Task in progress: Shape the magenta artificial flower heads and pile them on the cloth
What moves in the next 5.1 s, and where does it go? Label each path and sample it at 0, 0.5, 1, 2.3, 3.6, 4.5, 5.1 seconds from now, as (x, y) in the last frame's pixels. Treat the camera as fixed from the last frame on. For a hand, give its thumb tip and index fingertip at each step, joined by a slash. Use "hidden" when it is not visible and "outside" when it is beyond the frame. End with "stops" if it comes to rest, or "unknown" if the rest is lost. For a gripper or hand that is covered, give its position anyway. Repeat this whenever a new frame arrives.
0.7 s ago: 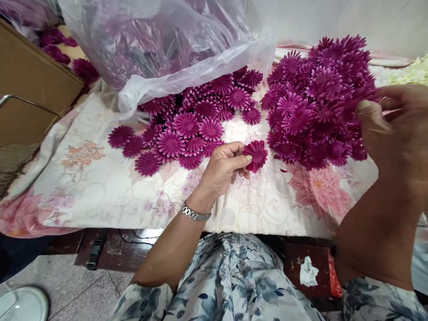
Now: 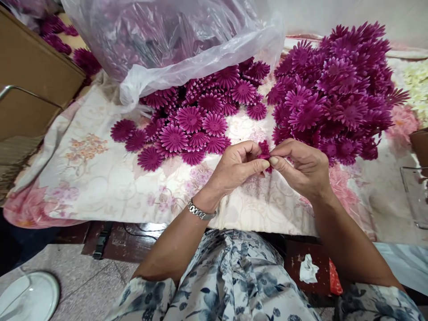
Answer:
left hand: (282, 164)/(259, 163) (276, 160)/(258, 162) (277, 164)/(260, 163) (265, 157)/(255, 159) (271, 153)/(258, 158) (269, 159)/(262, 160) (269, 155)/(258, 161)
right hand: (270, 160)/(270, 163) (272, 159)/(271, 165) (273, 164)/(274, 169) (403, 87)/(408, 70) (264, 159)/(265, 158) (268, 159)/(271, 160) (268, 159)/(266, 161)

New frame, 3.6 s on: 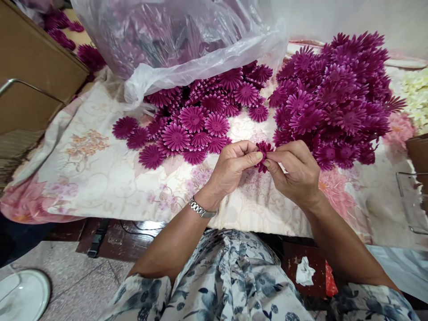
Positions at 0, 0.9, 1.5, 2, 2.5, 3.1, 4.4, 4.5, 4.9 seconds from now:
stack of magenta flower layers: (263, 155) (266, 154) (264, 155) (263, 158) (265, 156) (259, 147) (262, 151) stops
left hand: (273, 154)/(259, 158) (270, 160)/(263, 161) (270, 156)/(259, 161) (266, 158)/(255, 162) (260, 154)/(253, 160) (257, 148)/(251, 155) (264, 160)/(267, 154) (265, 158)/(266, 157) (262, 155)/(261, 156)
right hand: (265, 160)/(266, 159) (269, 161)/(271, 161) (269, 160)/(267, 162) (271, 160)/(267, 164) (274, 155)/(275, 162) (285, 147)/(285, 152) (270, 157)/(265, 161) (268, 159)/(264, 163) (265, 160)/(264, 162)

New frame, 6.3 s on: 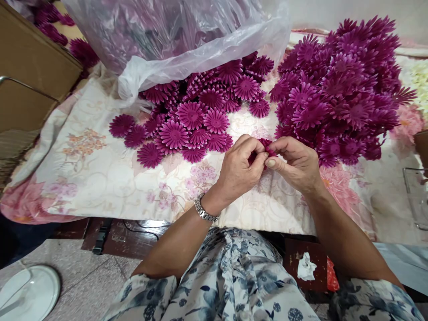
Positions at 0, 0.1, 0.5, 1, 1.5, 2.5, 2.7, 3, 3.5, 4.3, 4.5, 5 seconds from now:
left hand: (261, 154)/(261, 160) (261, 154)/(262, 161) (260, 153)/(263, 158) (261, 153)/(263, 159) (259, 155)/(264, 163) (268, 153)/(266, 162) (268, 152)/(267, 161) (269, 152)/(268, 161) (268, 152)/(269, 162) (260, 144)/(257, 156) (261, 145)/(260, 157) (264, 148)/(263, 159)
right hand: (264, 161)/(267, 154) (267, 159)/(267, 154) (268, 155)/(270, 155) (268, 157)/(271, 158) (269, 157)/(269, 159) (269, 157)/(270, 161) (270, 158)/(272, 161) (271, 158)/(273, 160) (270, 157)/(271, 158) (272, 152)/(272, 158) (275, 152)/(269, 157) (279, 150)/(271, 159)

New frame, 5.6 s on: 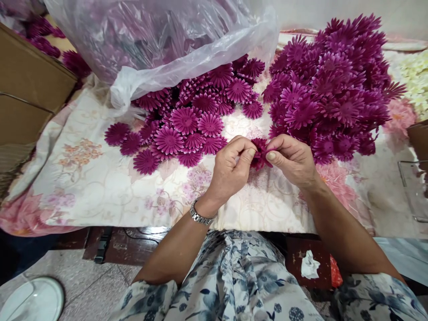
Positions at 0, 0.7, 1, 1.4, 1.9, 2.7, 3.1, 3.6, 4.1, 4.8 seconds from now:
stack of magenta flower layers: (259, 152) (257, 152) (252, 150) (249, 151) (254, 151) (261, 153) (252, 153) (259, 153) stops
magenta flower layer: hidden hidden (269, 152) (273, 155) (280, 143) hidden hidden hidden hidden hidden
magenta flower layer: hidden hidden hidden hidden hidden hidden (277, 150) (361, 84) hidden hidden
left hand: (258, 148)/(257, 159) (255, 145)/(251, 157) (246, 143)/(244, 156) (243, 143)/(240, 156) (246, 137)/(243, 151) (261, 153)/(266, 161) (254, 154)/(248, 143) (261, 154)/(257, 140) (257, 157)/(260, 143) (258, 154)/(260, 148)
right hand: (265, 155)/(269, 155) (264, 155)/(271, 156) (267, 151)/(277, 153) (272, 154)/(284, 153) (286, 146)/(298, 149) (265, 158)/(269, 161) (280, 149)/(282, 153) (367, 97)/(376, 76) (264, 159)/(263, 161) (262, 165)/(269, 161)

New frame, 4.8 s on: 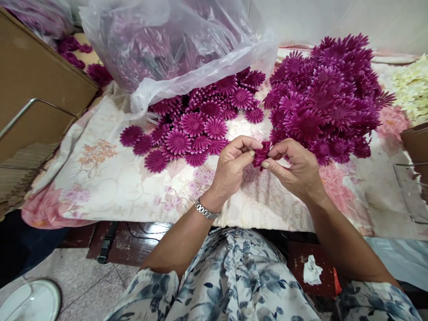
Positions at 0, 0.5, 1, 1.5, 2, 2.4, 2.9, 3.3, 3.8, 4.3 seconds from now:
stack of magenta flower layers: (261, 154) (263, 159) (262, 156) (267, 161) (274, 167) (265, 158) (268, 160) (262, 158) (264, 160) (266, 163)
magenta flower layer: hidden hidden hidden (291, 146) (339, 107) hidden hidden hidden hidden hidden
magenta flower layer: hidden hidden hidden hidden hidden hidden hidden (275, 148) (284, 147) (293, 139)
left hand: (259, 152)/(260, 148) (265, 151)/(261, 147) (269, 152)/(261, 145) (271, 163)/(265, 154) (276, 167)/(272, 155) (267, 159)/(262, 150) (274, 170)/(272, 153) (260, 163)/(259, 149) (264, 164)/(259, 150) (267, 165)/(263, 151)
right hand: (262, 163)/(269, 160) (265, 162)/(267, 163) (273, 155)/(275, 160) (289, 147)/(290, 151) (350, 111)/(346, 112) (320, 118)/(315, 115) (273, 158)/(275, 163) (277, 153)/(279, 159) (290, 145)/(291, 153) (300, 139)/(303, 147)

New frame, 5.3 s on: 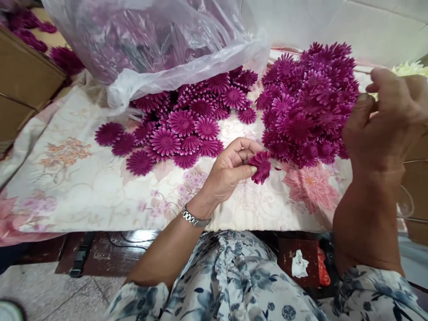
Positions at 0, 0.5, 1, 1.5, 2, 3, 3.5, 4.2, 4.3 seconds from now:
stack of magenta flower layers: (260, 167) (256, 160) (256, 161) (251, 163) (254, 164) (241, 179) (247, 187) (251, 192) (252, 194)
left hand: (265, 169)/(261, 152) (263, 169)/(261, 147) (258, 167)/(256, 147) (254, 166)/(258, 157) (253, 168)/(260, 157) (248, 182)/(246, 165) (255, 189)/(250, 166) (255, 193)/(255, 174) (256, 196)/(258, 176)
right hand: (362, 95)/(364, 75) (262, 166)/(260, 168) (268, 164)/(270, 167) (263, 168)/(261, 170) (258, 170)/(260, 165) (346, 102)/(366, 72) (252, 180)/(249, 180) (265, 184)/(268, 191) (265, 185)/(268, 193)

